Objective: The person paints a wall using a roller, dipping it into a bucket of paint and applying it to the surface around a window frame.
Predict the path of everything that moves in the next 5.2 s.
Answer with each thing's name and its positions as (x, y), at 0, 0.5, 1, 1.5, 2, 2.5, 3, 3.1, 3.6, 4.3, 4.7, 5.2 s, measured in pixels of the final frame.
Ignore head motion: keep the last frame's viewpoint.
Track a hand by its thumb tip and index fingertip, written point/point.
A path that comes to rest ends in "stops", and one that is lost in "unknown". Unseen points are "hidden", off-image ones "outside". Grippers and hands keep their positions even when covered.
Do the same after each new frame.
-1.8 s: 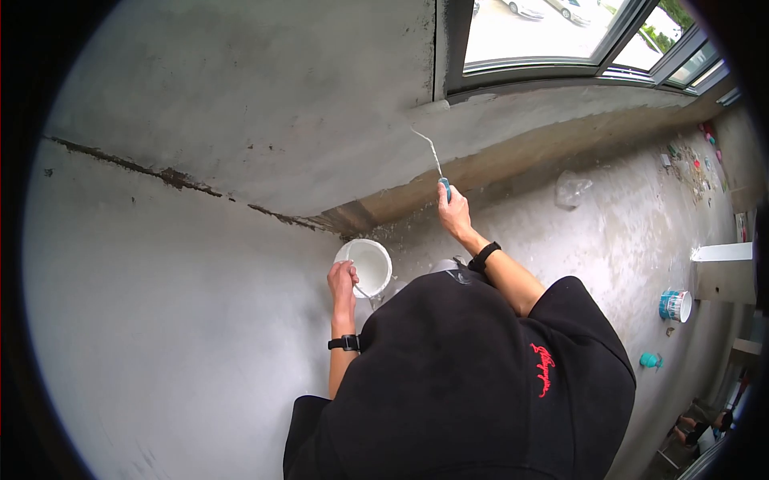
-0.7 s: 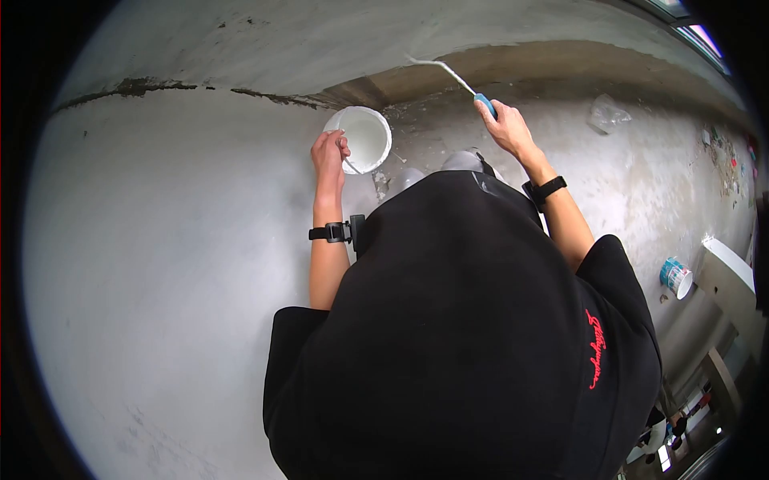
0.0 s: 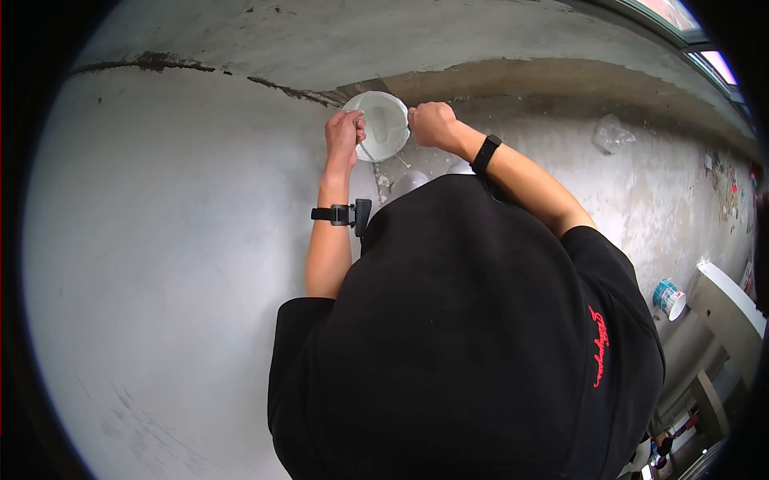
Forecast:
small paint roller with blue handle: (398, 119) (399, 126) (425, 128) (469, 71) (473, 50) (470, 62) (475, 49) (468, 39) (475, 23) hidden (474, 16) (471, 46)
white paint bucket: (377, 126) (373, 131) (372, 135) (376, 134) (368, 140) stops
left hand: (361, 113)/(360, 116) (357, 113)/(357, 116) (354, 114)/(353, 118) (360, 116)/(357, 121) (352, 124)/(350, 127) stops
right hand: (422, 130)/(422, 127) (433, 133)/(442, 124) (461, 151)/(475, 142) (473, 116)/(483, 118) (472, 99)/(481, 101) (473, 104)/(481, 110) (481, 103)/(490, 106) (475, 94)/(484, 97) (478, 79)/(486, 81) outside (474, 76)/(481, 86) (472, 96)/(479, 108)

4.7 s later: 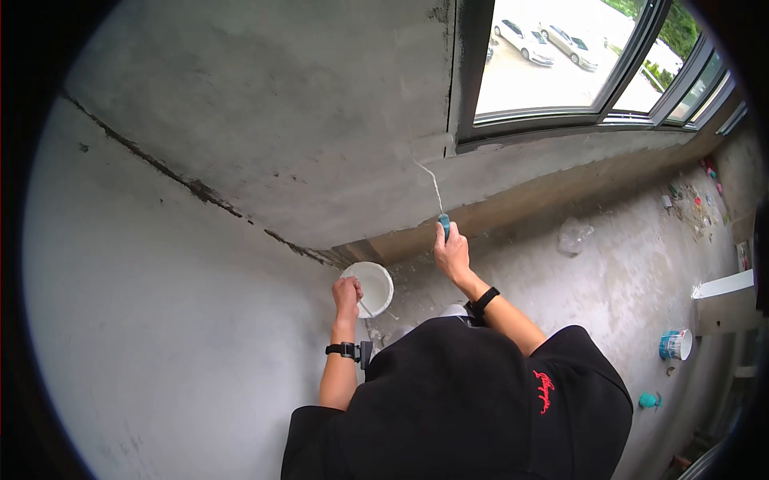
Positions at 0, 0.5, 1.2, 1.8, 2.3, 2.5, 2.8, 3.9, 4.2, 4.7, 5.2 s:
small paint roller with blue handle: (434, 179) (435, 203) (418, 59) (459, 171) (481, 46) (464, 56) (466, 113) (438, 26) (434, 117) outside (447, 119)
right hand: (439, 225)/(446, 232) (441, 242)/(447, 250) (427, 122)/(438, 135) (478, 212)/(488, 217) (525, 102)/(539, 111) (491, 111)/(499, 117) (480, 161)/(489, 173) (446, 100)/(455, 120) (437, 169)/(445, 183) (445, 14)/(451, 44) (452, 177)/(457, 191)

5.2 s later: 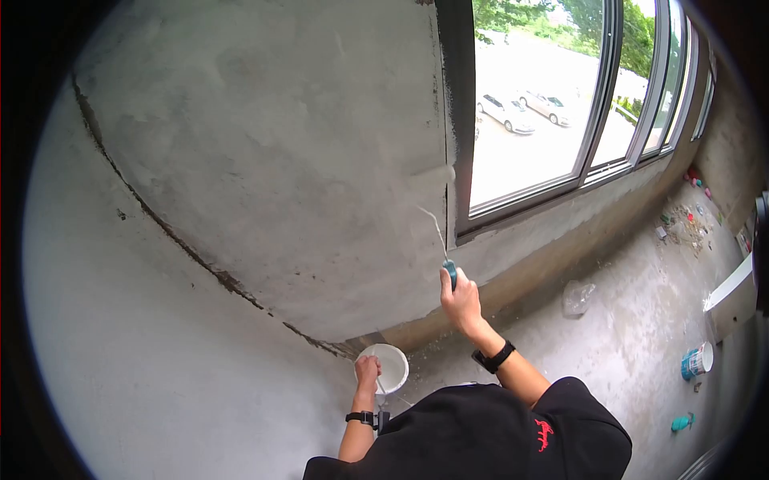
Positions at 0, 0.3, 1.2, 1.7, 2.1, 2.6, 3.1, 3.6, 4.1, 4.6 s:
small paint roller with blue handle: (436, 221) (439, 193) outside (437, 190) (465, 87) outside (434, 14) outside outside outside
right hand: (444, 269)/(450, 279) (446, 244)/(453, 257) (423, 59)/(430, 86) (444, 239)/(453, 252) (473, 162)/(474, 181) (449, 53)/(459, 84) (454, 69)/(465, 101) outside/(444, 1) outside outside

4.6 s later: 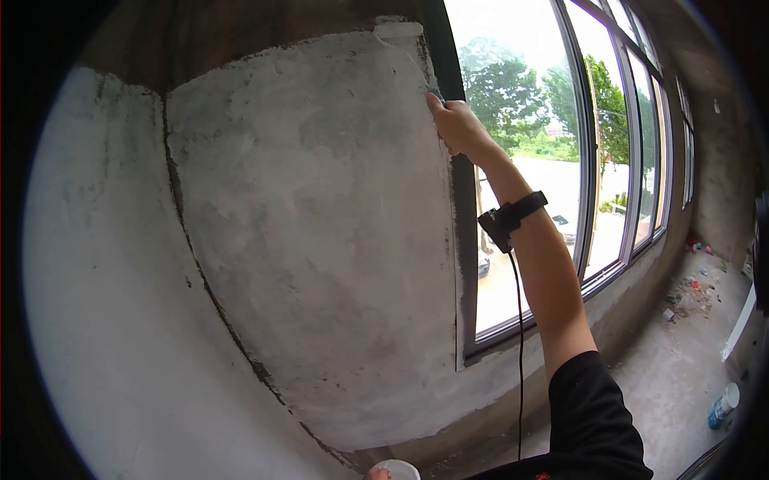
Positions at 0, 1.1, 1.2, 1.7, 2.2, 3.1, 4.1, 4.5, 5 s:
small paint roller with blue handle: (416, 65) (423, 81) (430, 105) (438, 157) (421, 116) (432, 144) (445, 336) (444, 293) (457, 297)
white paint bucket: (395, 473) (383, 472) (381, 473) (388, 477) (392, 479) outside stops
left hand: (386, 464)/(388, 467) (376, 471)/(380, 476) (375, 473)/(380, 477) (377, 476)/outside (382, 474)/(385, 479) (383, 477)/outside stops
right hand: (432, 101)/(442, 134) (442, 122)/(448, 155) (451, 151)/(457, 183) (456, 202)/(465, 231) (434, 165)/(437, 191) (454, 194)/(457, 225) (450, 375)/(454, 383) (448, 337)/(453, 349) (462, 341)/(465, 352)

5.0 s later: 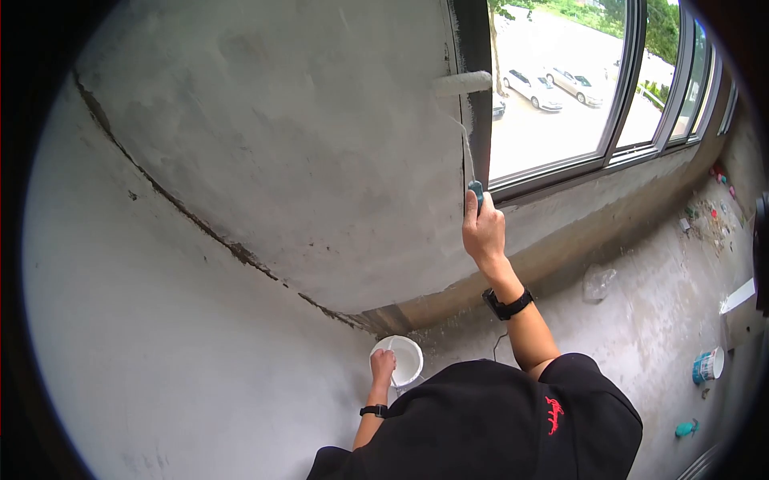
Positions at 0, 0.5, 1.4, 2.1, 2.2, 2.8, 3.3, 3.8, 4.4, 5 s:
small paint roller with blue handle: (465, 136) (468, 152) (464, 176) (466, 209) (467, 220) (466, 220) (465, 236) (463, 254) (467, 245) (472, 257)
right hand: (471, 195)/(475, 209) (475, 210)/(480, 226) (473, 227)/(479, 241) (475, 255)/(484, 267) (476, 266)/(483, 277) (470, 261)/(477, 272) (470, 276)/(477, 287) (469, 291)/(473, 303) (471, 285)/(475, 297) (478, 291)/(487, 301)

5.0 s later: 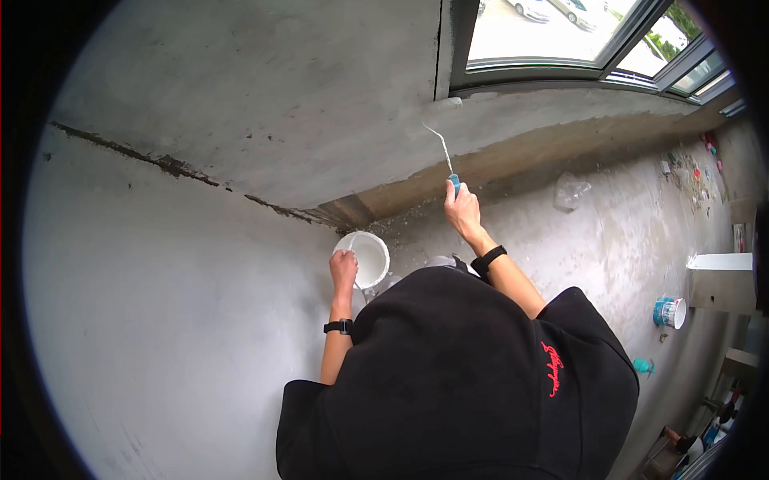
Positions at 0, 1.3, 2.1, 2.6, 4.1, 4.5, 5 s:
small paint roller with blue handle: (443, 143) (450, 163) (436, 171) (405, 182) (423, 178) (367, 194) (455, 163)
white paint bucket: (362, 259) (355, 267) (355, 270) (360, 270) (349, 286) (344, 289) (373, 265)
left hand: (352, 251)/(354, 256) (345, 260)/(349, 264) (347, 262)/(350, 267) (350, 262)/(354, 266) (340, 280)/(344, 284) (337, 283)/(340, 287) (365, 259)/(368, 263)
right hand: (449, 182)/(458, 194) (462, 192)/(474, 198) (445, 200)/(455, 201) (420, 205)/(429, 207) (430, 204)/(440, 206) (384, 213)/(395, 211) (471, 187)/(480, 190)

